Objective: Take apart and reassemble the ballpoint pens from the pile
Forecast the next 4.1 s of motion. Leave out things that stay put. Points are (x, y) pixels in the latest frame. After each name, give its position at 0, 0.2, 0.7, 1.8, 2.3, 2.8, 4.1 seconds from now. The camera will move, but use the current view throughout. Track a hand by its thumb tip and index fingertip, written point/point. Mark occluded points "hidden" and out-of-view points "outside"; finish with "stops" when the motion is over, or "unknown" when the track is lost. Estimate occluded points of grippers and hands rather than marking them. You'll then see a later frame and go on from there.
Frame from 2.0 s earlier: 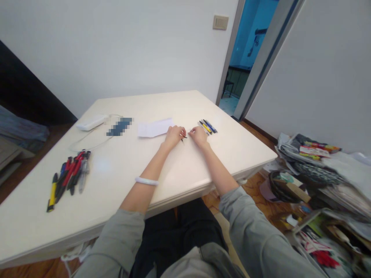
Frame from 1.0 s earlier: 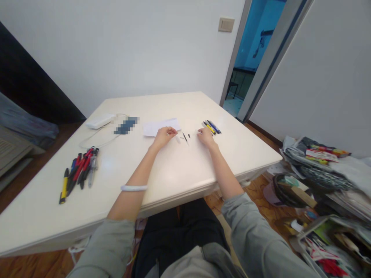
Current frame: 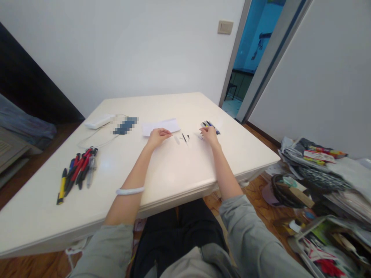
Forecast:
clear upper pen barrel: (198, 136) (198, 137) (199, 136) (182, 135) (178, 138) (180, 139) (182, 142)
black pen clicker: (188, 137) (188, 137) (188, 137) (188, 137) (188, 137) (189, 137) (182, 131)
left hand: (174, 136)/(170, 135) (170, 130)/(168, 131) (169, 129)/(167, 131) (182, 131)/(181, 134) (179, 129)/(179, 133) (182, 132)/(180, 136) (185, 136)/(186, 137)
right hand: (201, 129)/(199, 131) (203, 127)/(201, 129) (200, 131)/(200, 131) (184, 134)/(185, 135) (187, 137)/(190, 138) (193, 140)/(191, 141) (181, 130)/(180, 132)

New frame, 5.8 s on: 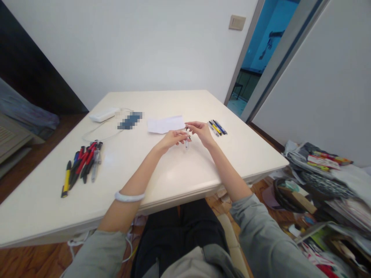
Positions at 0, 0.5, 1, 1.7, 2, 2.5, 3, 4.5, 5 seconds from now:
clear upper pen barrel: (187, 142) (184, 142) (185, 142) (182, 142) (179, 140) (180, 141) stops
black pen clicker: (187, 127) (185, 129) (185, 130) (183, 145) (179, 143) (181, 145) (182, 149) (180, 149) (179, 147)
black ink refill: (190, 137) (190, 137) (190, 137) (190, 137) (188, 134) (192, 133) (190, 120) (183, 128) (180, 127)
left hand: (190, 136)/(190, 138) (188, 136)/(188, 136) (188, 136)/(188, 137) (185, 133)/(184, 135) (180, 131)/(180, 133) (183, 133)/(183, 135) (185, 138)/(185, 140) (185, 138)/(185, 138) (184, 135)/(183, 136)
right hand: (187, 125)/(185, 125) (184, 129)/(183, 129) (185, 129)/(184, 130) (190, 130)/(190, 132) (189, 137)/(189, 137) (197, 137)/(194, 136) (186, 119)/(188, 122) (181, 126)/(183, 130) (186, 124)/(186, 130)

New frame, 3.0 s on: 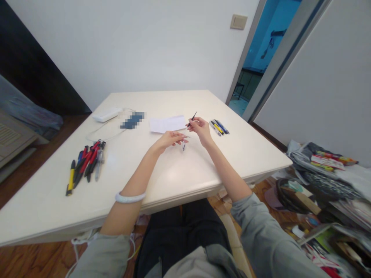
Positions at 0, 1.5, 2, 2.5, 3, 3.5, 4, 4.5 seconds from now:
black ink refill: (192, 119) (185, 127) (182, 126) (182, 126) (183, 127) (187, 132) stops
small pen spring: hidden hidden hidden (189, 136) (190, 134) (192, 121) (190, 123) (190, 124)
right hand: (188, 118)/(190, 121) (183, 125)/(185, 130) (188, 123)/(187, 129) (191, 135)/(189, 136) (191, 134)/(190, 134) (192, 119)/(192, 118) (191, 119)/(189, 121) (190, 119)/(189, 121)

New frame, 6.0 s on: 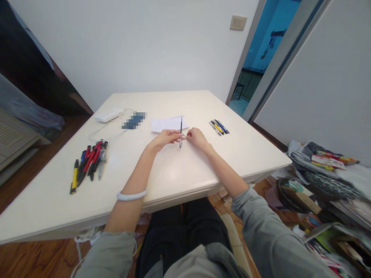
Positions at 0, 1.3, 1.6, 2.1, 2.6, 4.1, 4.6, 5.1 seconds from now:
black ink refill: (181, 127) (188, 132) (187, 132) (185, 132) (185, 133) hidden hidden hidden
small pen spring: (182, 120) (189, 126) hidden hidden hidden hidden hidden hidden
translucent gray lower pen barrel: (186, 137) (191, 119) (192, 119) (188, 125) (186, 127) stops
left hand: (184, 136)/(182, 137) (189, 142)/(188, 144) (189, 141)/(186, 144) (188, 137)/(186, 139) stops
right hand: (188, 137)/(186, 138) (190, 119)/(190, 120) (189, 120)/(188, 119) (185, 126)/(186, 127) (183, 128)/(184, 130) (185, 122)/(182, 125) (184, 123)/(184, 126) (185, 123)/(186, 127)

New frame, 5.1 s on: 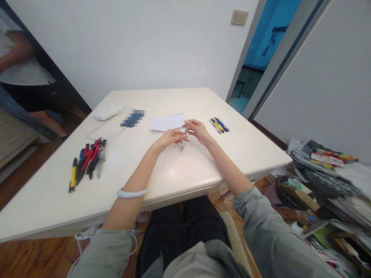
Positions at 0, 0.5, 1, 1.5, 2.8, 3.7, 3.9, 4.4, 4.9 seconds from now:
clear upper pen barrel: (183, 144) (183, 143) (183, 143) (183, 143) (185, 144) (181, 141) (181, 132) (174, 127) (186, 123)
black pen clicker: (182, 148) (182, 148) (182, 148) (182, 148) (185, 149) (179, 147) (184, 138) (179, 131) (191, 125)
translucent gray lower pen barrel: (187, 127) (186, 127) (186, 127) (187, 127) (185, 129) (186, 127) (173, 119) (165, 119) (174, 118)
left hand: (189, 137)/(188, 138) (189, 136)/(187, 138) (189, 137)/(187, 138) (189, 137)/(187, 137) (188, 137)/(188, 139) (188, 134)/(185, 135) (183, 125)/(180, 128) (177, 122)/(174, 124) (169, 132)/(169, 127)
right hand: (184, 121)/(185, 125) (186, 119)/(183, 122) (184, 121)/(185, 125) (185, 121)/(186, 125) (184, 122)/(182, 124) (184, 120)/(180, 123) (183, 122)/(180, 123) (179, 132)/(179, 127) (191, 119)/(189, 121)

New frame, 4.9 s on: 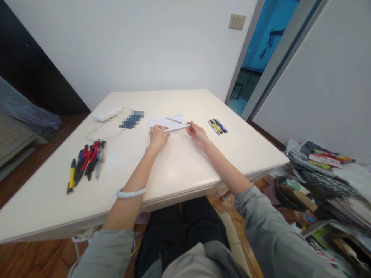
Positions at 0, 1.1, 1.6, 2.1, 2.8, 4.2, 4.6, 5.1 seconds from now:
clear upper pen barrel: (185, 124) (193, 129) (195, 129) (196, 128) (196, 126) (199, 125) stops
black pen clicker: (190, 126) hidden hidden hidden (201, 126) (204, 123) stops
translucent gray lower pen barrel: (173, 120) (184, 134) (186, 135) (188, 132) (186, 126) (190, 133) stops
folded white paper: (168, 124) (173, 127) (176, 127) (177, 128) stops
left hand: (168, 133)/(168, 128) (177, 141)/(179, 136) (179, 142)/(181, 137) (179, 142)/(179, 133) (181, 148)/(180, 138) stops
right hand: (190, 120)/(188, 123) (194, 118)/(195, 121) (195, 120)/(198, 121) (197, 119)/(198, 120) (200, 119)/(201, 123) (189, 128)/(192, 132) (190, 130)/(193, 131) (192, 130)/(194, 130)

